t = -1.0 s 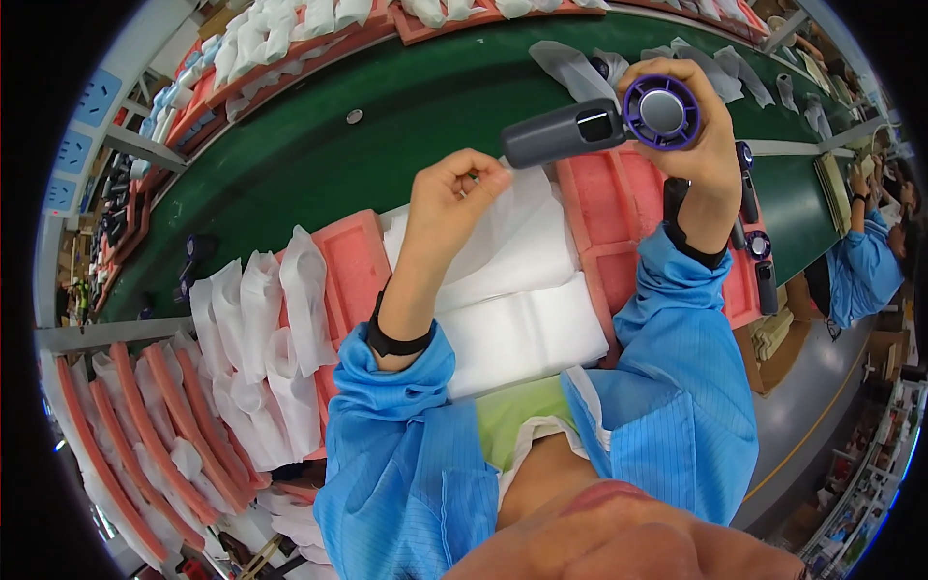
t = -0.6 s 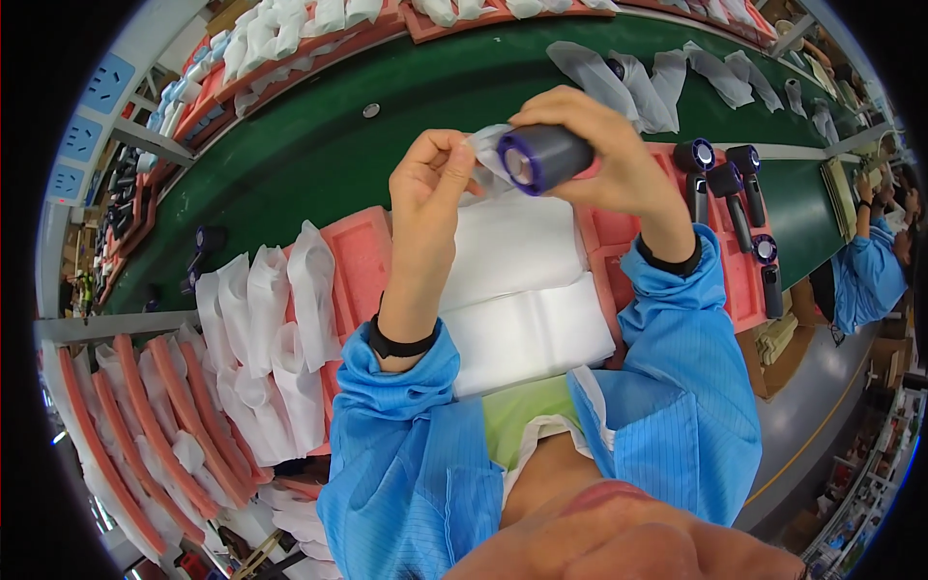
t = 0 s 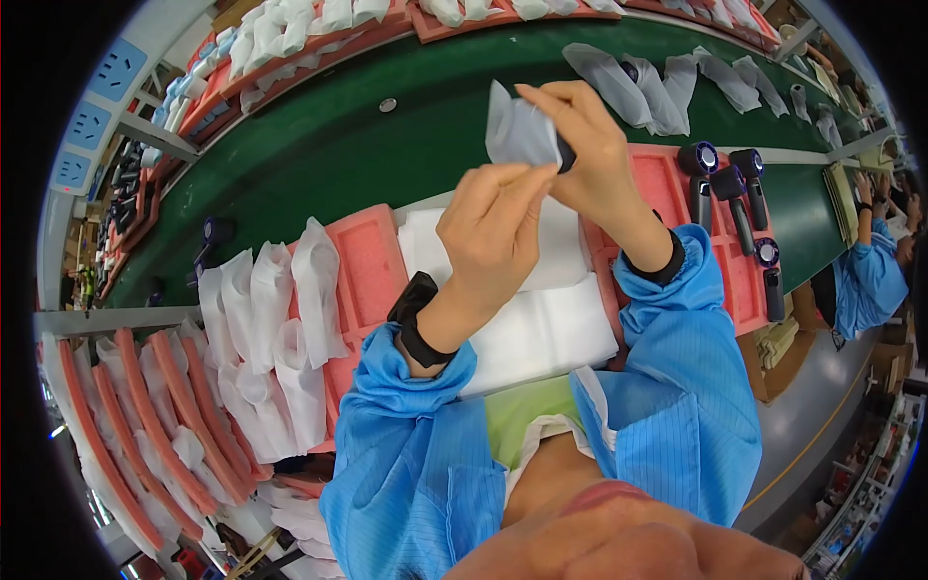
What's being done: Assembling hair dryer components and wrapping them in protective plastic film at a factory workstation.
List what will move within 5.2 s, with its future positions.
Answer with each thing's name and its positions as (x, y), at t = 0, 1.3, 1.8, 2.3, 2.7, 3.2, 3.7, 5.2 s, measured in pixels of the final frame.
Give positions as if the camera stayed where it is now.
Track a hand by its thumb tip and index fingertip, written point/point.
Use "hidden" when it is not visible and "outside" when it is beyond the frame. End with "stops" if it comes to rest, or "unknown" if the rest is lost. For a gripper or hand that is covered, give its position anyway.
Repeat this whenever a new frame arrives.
dark gray hair dryer with purple ring: (548, 144) (510, 109) (612, 85) (649, 96) stops
translucent white protective sleeve: (519, 130) (502, 106) (610, 82) (648, 93) stops
dark gray hair dryer with purple ring: (212, 241) (212, 241) (212, 241) (212, 241) (248, 224) (577, 123) (604, 114) (516, 161)
translucent white protective sleeve: hidden hidden hidden hidden hidden hidden (514, 223) (398, 138)
left hand: (543, 188)/(542, 168) (445, 135)/(430, 131) (570, 247)/(557, 226) (257, 122)/(235, 123) (284, 197)/(267, 181) (548, 147)/(513, 93) (550, 244)/(537, 229) (450, 141)/(449, 143)
right hand: (527, 153)/(526, 89) (532, 149)/(535, 122) (600, 108)/(587, 83) (585, 95)/(577, 77) (560, 101)/(556, 79) (538, 136)/(544, 82) (611, 132)/(615, 67) (507, 175)/(512, 118)

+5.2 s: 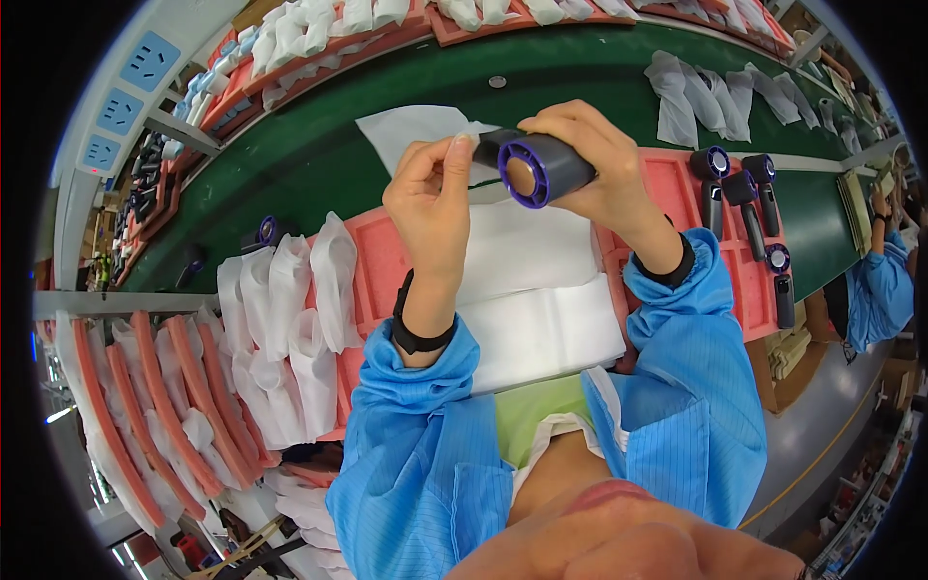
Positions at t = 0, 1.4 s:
dark gray hair dryer with purple ring: (531, 162) (503, 132)
translucent white protective sleeve: (420, 138) (499, 125)
left hand: (469, 143)/(469, 144) (509, 165)/(484, 158)

